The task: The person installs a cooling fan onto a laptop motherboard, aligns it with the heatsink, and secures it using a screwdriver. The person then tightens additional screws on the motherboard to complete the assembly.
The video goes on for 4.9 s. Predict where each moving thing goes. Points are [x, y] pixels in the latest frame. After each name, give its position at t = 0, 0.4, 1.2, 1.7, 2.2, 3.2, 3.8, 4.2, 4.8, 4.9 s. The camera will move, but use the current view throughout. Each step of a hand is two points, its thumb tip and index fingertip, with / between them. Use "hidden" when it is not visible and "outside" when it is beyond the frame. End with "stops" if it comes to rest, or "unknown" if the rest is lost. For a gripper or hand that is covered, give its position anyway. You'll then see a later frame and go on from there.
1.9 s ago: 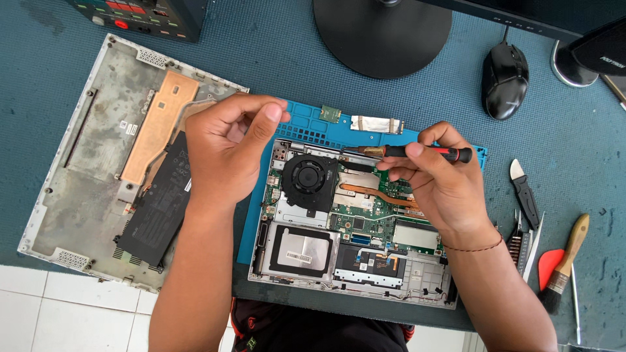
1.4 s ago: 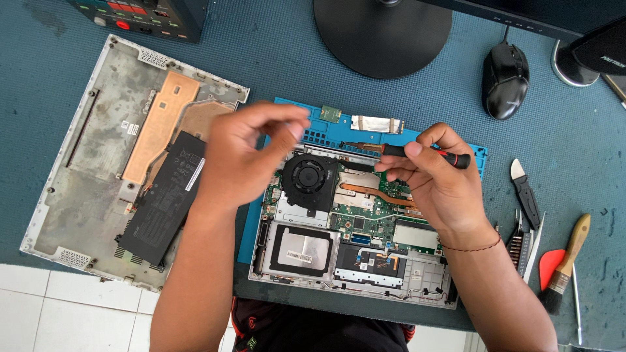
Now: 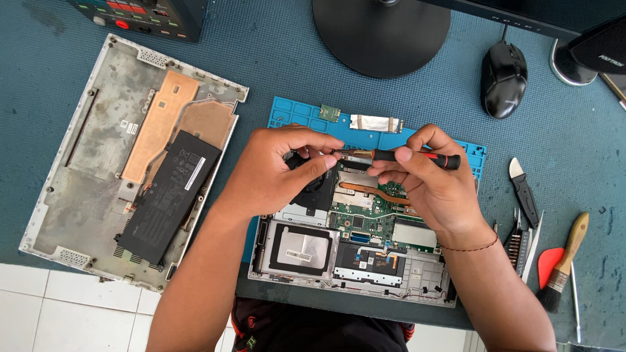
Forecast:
black and red screwdriver: [399, 156] [399, 156] [422, 146] [545, 124] [461, 133] [356, 140] [327, 110] [400, 142] [405, 153] [403, 155]
tiny screw: hidden hidden hidden hidden hidden hidden hidden [333, 142] [345, 153] [343, 153]
left hand: [334, 160]/[343, 144] [333, 160]/[342, 144] [313, 132]/[327, 123] [315, 132]/[319, 127] [315, 130]/[320, 124] [264, 129]/[271, 108] [263, 126]/[267, 106] [321, 176]/[334, 136] [342, 157]/[347, 150] [348, 162]/[354, 153]
right hand: [401, 152]/[412, 157] [401, 151]/[412, 157] [425, 142]/[432, 145] [561, 117]/[555, 130] [466, 127]/[474, 131] [339, 142]/[354, 128] [314, 113]/[322, 100] [410, 137]/[407, 135] [410, 151]/[410, 149] [404, 154]/[405, 151]

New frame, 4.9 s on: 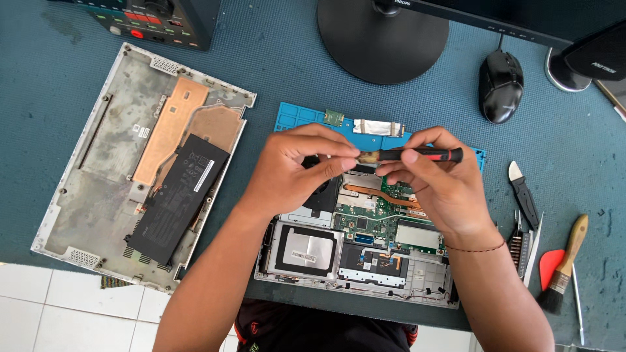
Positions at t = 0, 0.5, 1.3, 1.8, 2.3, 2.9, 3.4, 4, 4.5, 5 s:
black and red screwdriver: [405, 155] [399, 158] [410, 161] [398, 166] [352, 161] [292, 151] [281, 161] [272, 166] stops
left hand: [353, 161]/[358, 153] [348, 166]/[353, 142] [343, 161]/[345, 153] [332, 166]/[335, 164] [284, 176]/[273, 153] [296, 185]/[272, 159] [292, 185]/[274, 157] [296, 183]/[276, 155] [294, 186]/[273, 162] [298, 186]/[271, 163]
right hand: [406, 155]/[408, 152] [404, 161]/[407, 153] [407, 162]/[416, 155] [397, 160]/[406, 166] [336, 172]/[344, 148] [286, 160]/[277, 122] [278, 172]/[263, 140] [269, 177]/[261, 156] [277, 169]/[278, 158] [267, 186]/[279, 162]

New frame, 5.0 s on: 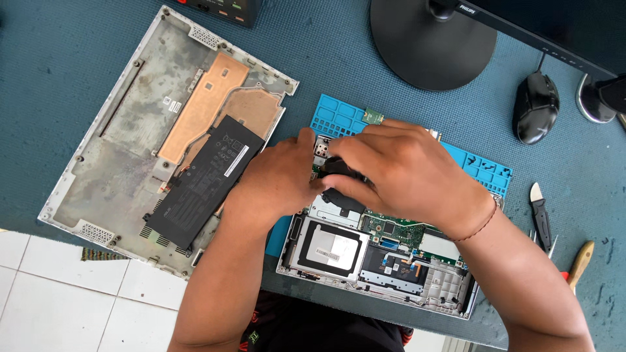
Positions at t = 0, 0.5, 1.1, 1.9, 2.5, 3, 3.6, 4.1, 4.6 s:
right hand: [324, 183]/[337, 159] [320, 175]/[343, 164] [325, 168]/[357, 157] [331, 167]/[346, 164] [332, 171]/[349, 160] [326, 169]/[355, 157] [337, 171]/[338, 155] [333, 174]/[342, 162] [330, 170]/[354, 169]

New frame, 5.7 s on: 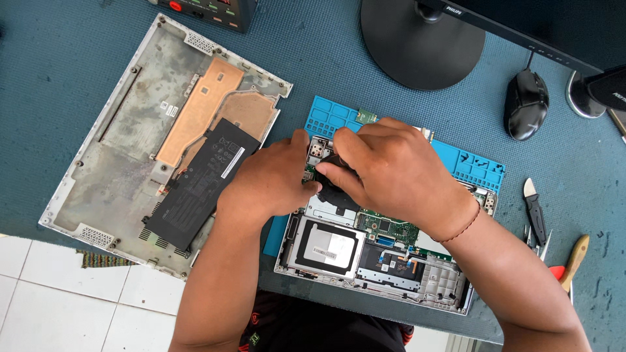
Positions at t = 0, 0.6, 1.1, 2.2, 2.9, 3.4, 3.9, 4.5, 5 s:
black and red screwdriver: [333, 159] [332, 160] [328, 161] [328, 161] [329, 163] [332, 164] [352, 163] [444, 198] [447, 209]
left hand: [317, 186]/[300, 159] [318, 185]/[301, 158] [317, 186]/[301, 158] [317, 185]/[302, 158] [316, 186]/[299, 160] [318, 186]/[302, 157] [307, 153]/[312, 124] [399, 196]/[407, 182] [418, 199]/[414, 199]
right hand: [319, 166]/[353, 158] [322, 166]/[353, 154] [320, 166]/[346, 159] [324, 170]/[338, 155] [325, 170]/[346, 162] [330, 172]/[351, 158] [342, 174]/[354, 159] [454, 208]/[463, 195] [454, 223]/[456, 214]

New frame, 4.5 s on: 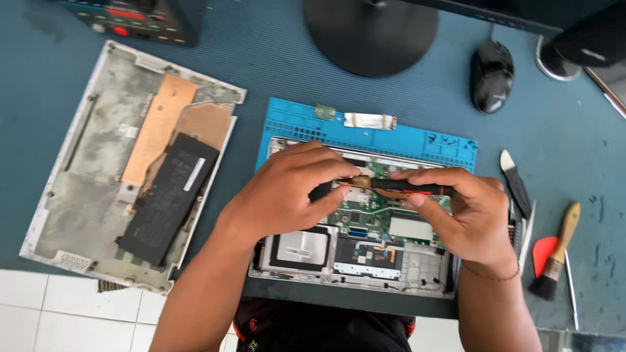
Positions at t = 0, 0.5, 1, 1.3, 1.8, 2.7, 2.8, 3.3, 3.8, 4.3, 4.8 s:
black and red screwdriver: [396, 185] [398, 196] [395, 202] [395, 202] [391, 196] [387, 197] [386, 197] [388, 201] [416, 205] [406, 206] [407, 205]
left hand: [347, 189]/[358, 174] [361, 189]/[362, 190] [355, 185]/[357, 185] [352, 177]/[356, 180] [350, 165]/[362, 171] [351, 178]/[357, 175] [351, 178]/[354, 176] [347, 172]/[352, 172] [340, 180]/[342, 172] stops
right hand: [407, 194]/[414, 180] [408, 209]/[408, 200] [404, 217]/[404, 202] [400, 217]/[401, 208] [394, 209]/[391, 199] [402, 211]/[397, 206] [400, 212]/[395, 206] [398, 216]/[398, 210] [441, 227]/[447, 215] [429, 224]/[431, 216] [423, 223]/[425, 214]

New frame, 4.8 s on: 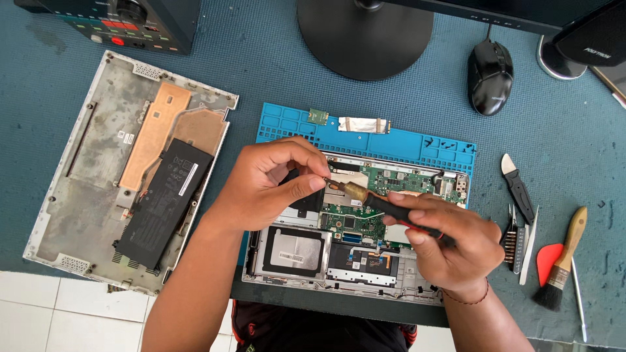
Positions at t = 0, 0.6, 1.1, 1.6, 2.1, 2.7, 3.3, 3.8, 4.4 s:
black and red screwdriver: [393, 209] [380, 192] [321, 197] [279, 201] [270, 203] [271, 211] [268, 208] [273, 209] [278, 208]
tiny screw: [326, 180] [312, 173] hidden hidden hidden hidden hidden hidden hidden
left hand: [323, 180]/[325, 175] [309, 184]/[315, 174] [280, 186]/[254, 161] [283, 188]/[256, 153] [280, 192]/[252, 165] [277, 191]/[255, 171] [275, 203]/[256, 175] [275, 202]/[256, 177] [275, 208]/[256, 175]
right hand: [409, 227]/[412, 218] [396, 205]/[396, 191] [324, 203]/[329, 177] [293, 209]/[274, 174] [281, 212]/[258, 179] [258, 215]/[287, 209] [261, 217]/[270, 199] [270, 216]/[284, 206] [273, 218]/[287, 202]

